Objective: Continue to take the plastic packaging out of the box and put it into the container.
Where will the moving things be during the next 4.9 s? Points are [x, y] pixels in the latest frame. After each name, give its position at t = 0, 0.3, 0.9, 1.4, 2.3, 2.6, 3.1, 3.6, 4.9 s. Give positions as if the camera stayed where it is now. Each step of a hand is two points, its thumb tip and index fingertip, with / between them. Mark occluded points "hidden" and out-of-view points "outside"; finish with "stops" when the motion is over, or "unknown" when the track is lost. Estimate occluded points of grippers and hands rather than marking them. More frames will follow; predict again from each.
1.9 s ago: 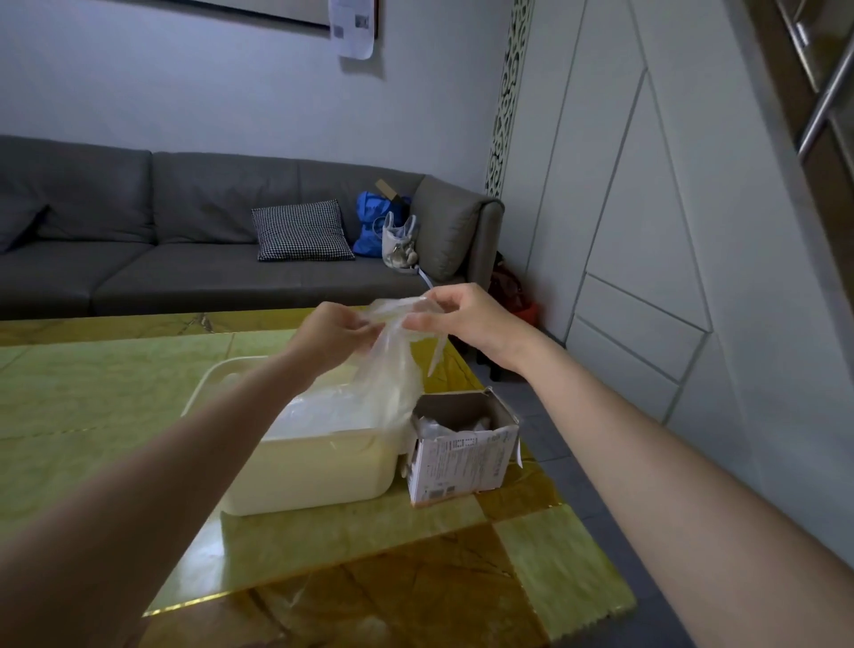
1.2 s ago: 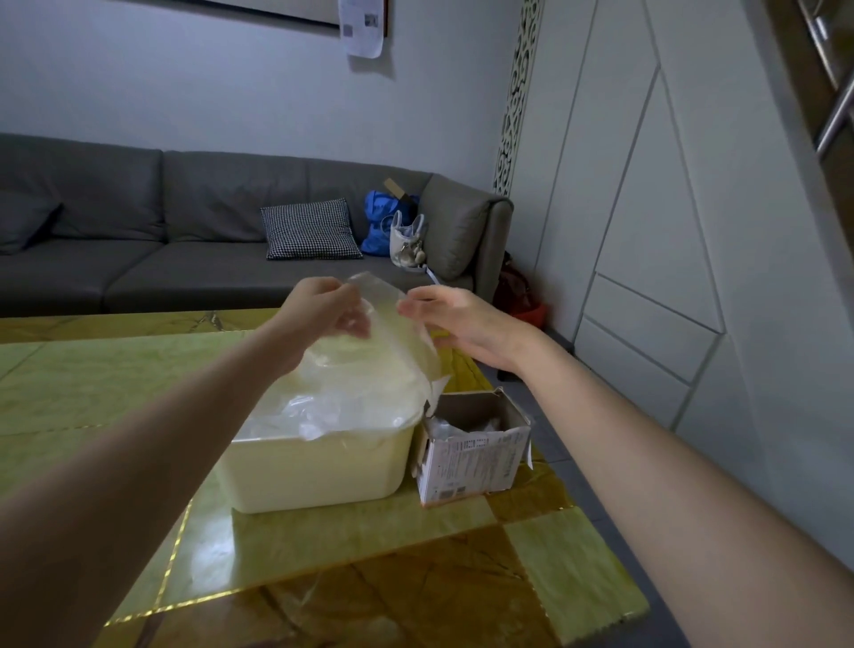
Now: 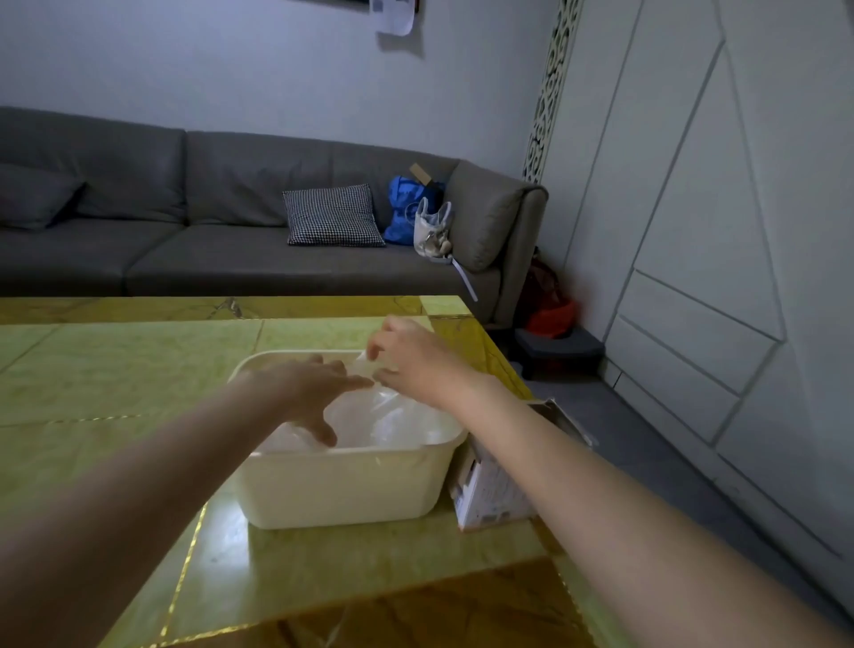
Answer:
clear plastic glove: [378, 408] [346, 415] hidden hidden hidden hidden hidden hidden hidden
clear plastic glove: hidden hidden hidden [509, 440] [479, 340] [497, 360] [459, 304] [290, 291] [349, 410]
left hand: [335, 437]/[375, 372] [288, 444]/[323, 385] [454, 395]/[465, 385] [484, 454]/[485, 447] [440, 295]/[450, 308] [477, 300]/[484, 314] [452, 284]/[436, 280] [249, 213]/[250, 221] [327, 371]/[326, 359]
right hand: [373, 370]/[370, 346] [392, 432]/[389, 410] [485, 427]/[495, 425] [510, 417]/[508, 433] [514, 303]/[534, 292] [462, 321]/[445, 281] [459, 221]/[466, 212] [325, 234]/[310, 194] [390, 409]/[387, 374]

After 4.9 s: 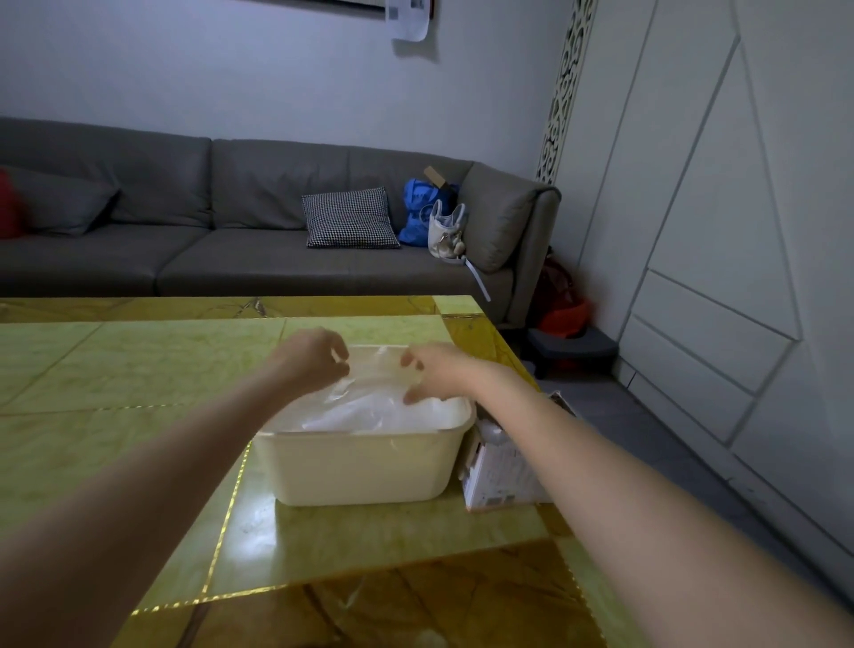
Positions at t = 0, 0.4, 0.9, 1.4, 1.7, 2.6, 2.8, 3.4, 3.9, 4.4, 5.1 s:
clear plastic glove: hidden hidden [514, 406] [500, 307] [482, 286] [416, 324] [381, 346] [379, 401] hidden hidden hidden
clear plastic glove: hidden hidden hidden hidden hidden hidden hidden hidden hidden [501, 432] [510, 315]
left hand: [347, 363]/[346, 352] [493, 418]/[486, 406] [492, 435]/[489, 416] [487, 313]/[451, 283] [472, 304]/[466, 297] [409, 313]/[407, 325] [315, 312]/[309, 315] [353, 428]/[383, 372] [456, 371]/[461, 361] [498, 438]/[487, 437] [476, 310]/[454, 295]
right hand: [404, 398]/[402, 366] [499, 435]/[500, 427] [528, 370]/[527, 394] [552, 273]/[529, 275] [522, 263]/[510, 246] [448, 298]/[434, 295] [452, 324]/[446, 325] [398, 412]/[394, 385] [469, 378]/[478, 383] [499, 425]/[495, 427] [550, 276]/[537, 279]

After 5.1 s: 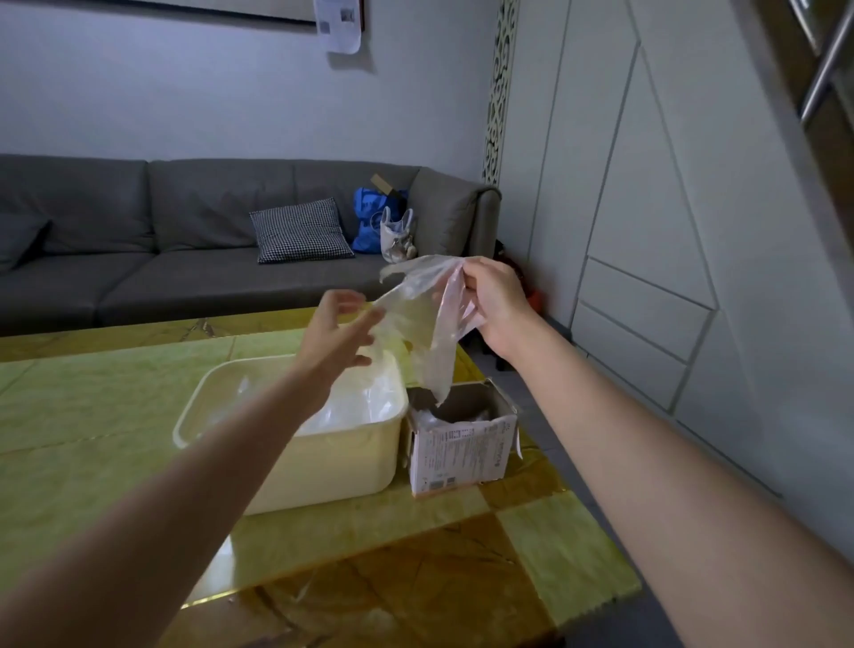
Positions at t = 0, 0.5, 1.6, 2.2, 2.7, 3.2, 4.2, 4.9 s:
clear plastic glove: [427, 310] [370, 315] [328, 397] hidden hidden hidden hidden hidden
clear plastic glove: hidden hidden hidden hidden hidden [454, 414] [409, 341] [401, 320]
left hand: [391, 309]/[373, 297] [353, 294]/[358, 309] [319, 423]/[328, 382] [429, 428]/[428, 418] [429, 429]/[427, 423] [429, 430]/[429, 423] [375, 303]/[386, 315] [345, 289]/[346, 313]
right hand: [460, 272]/[446, 276] [389, 295]/[394, 309] [355, 413]/[345, 393] [432, 421]/[437, 419] [461, 344]/[452, 358] [446, 391]/[446, 401] [459, 303]/[445, 308] [476, 297]/[474, 285]

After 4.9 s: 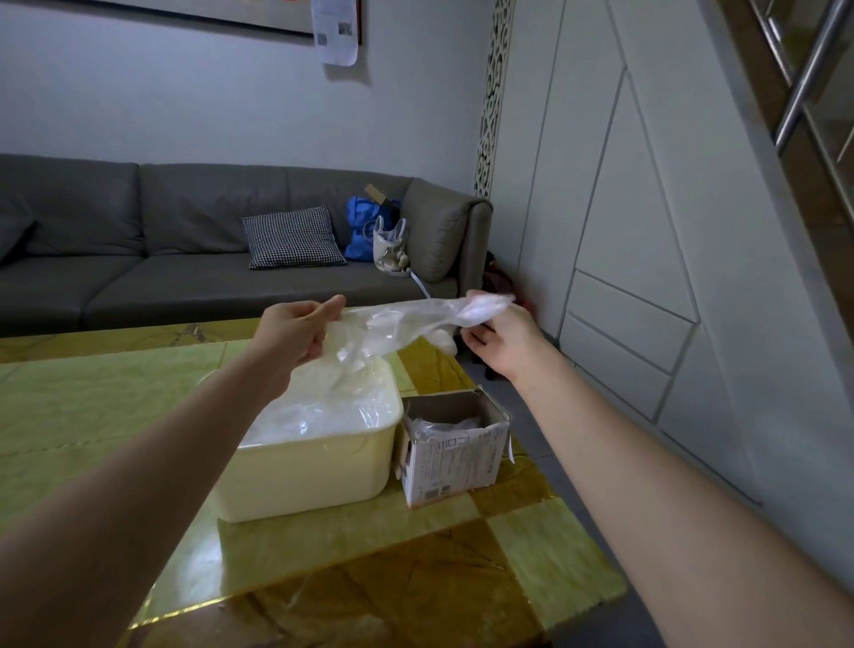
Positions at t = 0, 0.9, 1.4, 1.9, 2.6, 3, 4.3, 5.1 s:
clear plastic glove: [398, 329] [325, 333] [324, 404] [308, 413] hidden hidden hidden hidden
clear plastic glove: hidden hidden hidden hidden [429, 428] [450, 376] [380, 359] [391, 398]
left hand: [343, 297]/[345, 321] [242, 286]/[245, 285] [277, 445]/[309, 394] [272, 439]/[288, 404] [415, 440]/[421, 432] [414, 449]/[420, 439] [355, 291]/[356, 316] [393, 355]/[391, 356]
right hand: [470, 308]/[468, 295] [401, 304]/[397, 316] [371, 370]/[364, 320] [352, 424]/[348, 408] [425, 425]/[430, 426] [460, 321]/[455, 330] [425, 281]/[426, 300] [383, 277]/[379, 289]

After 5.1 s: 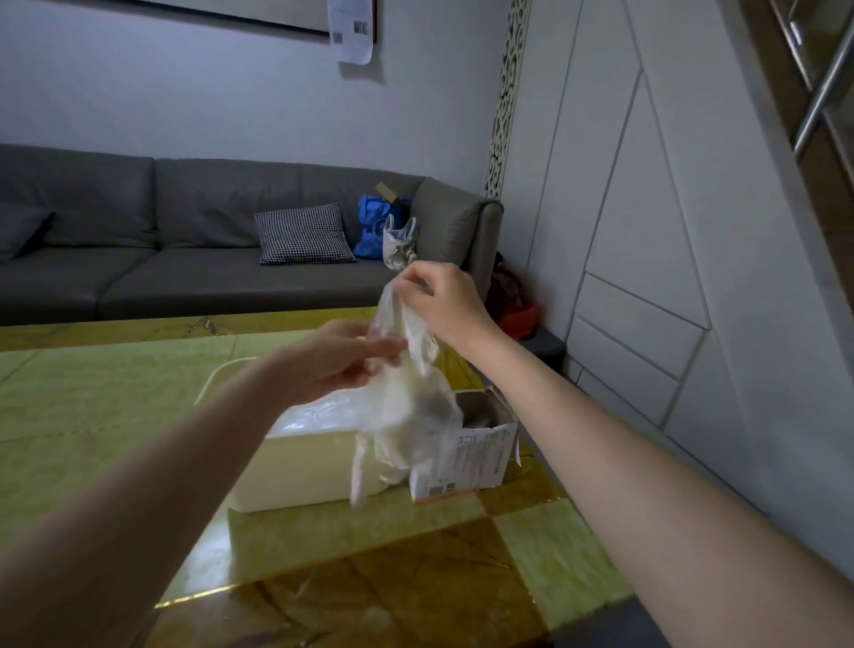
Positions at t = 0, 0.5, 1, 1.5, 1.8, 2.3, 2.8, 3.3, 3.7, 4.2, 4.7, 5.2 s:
clear plastic glove: [403, 394] [309, 383] [325, 404] [310, 405] hidden hidden hidden hidden hidden hidden hidden hidden
clear plastic glove: hidden hidden hidden hidden hidden [454, 408] [428, 323] [385, 315] [357, 333] [317, 390] [323, 406] [328, 404]
left hand: [406, 352]/[404, 352] [261, 311]/[241, 296] [302, 437]/[325, 374] [296, 354]/[297, 360] [415, 403]/[419, 389] [425, 426]/[426, 422] [418, 318]/[388, 304] [367, 294]/[371, 312] [312, 294]/[319, 315] [329, 343]/[328, 302] [313, 431]/[323, 379] [313, 366]/[314, 377]
right hand: [398, 275]/[393, 286] [388, 332]/[386, 347] [354, 413]/[336, 385] [368, 389]/[361, 363] [434, 425]/[445, 415] [458, 384]/[462, 396] [449, 306]/[436, 308] [425, 320]/[424, 323] [403, 328]/[411, 309] [378, 343]/[369, 333] [338, 402]/[331, 377] [379, 352]/[374, 357]

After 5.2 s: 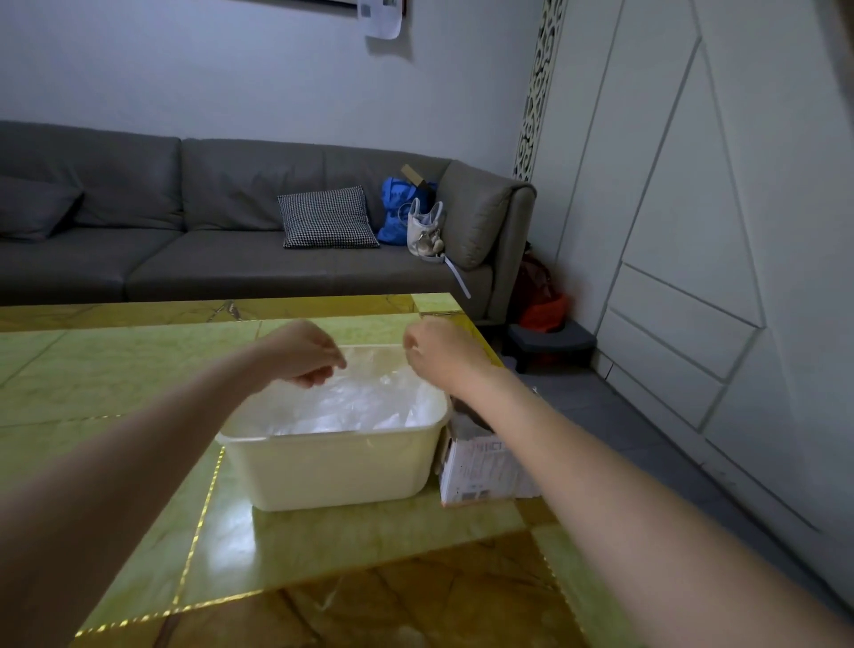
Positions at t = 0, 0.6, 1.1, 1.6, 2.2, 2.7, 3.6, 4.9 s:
clear plastic glove: hidden [481, 428] [507, 366] [432, 325] [407, 297] [375, 329] [376, 383] [355, 406]
left hand: [342, 360]/[343, 372] [463, 429]/[461, 421] [485, 348]/[463, 322] [413, 294]/[413, 301] [349, 311]/[353, 328] [364, 323]/[357, 317] [384, 393]/[386, 392] [360, 347]/[364, 347]
right hand: [413, 346]/[407, 351] [470, 422]/[472, 424] [521, 281]/[499, 290] [488, 260]/[487, 282] [489, 284]/[479, 286] [434, 326]/[431, 312] [413, 357]/[402, 319] [406, 373]/[399, 358]

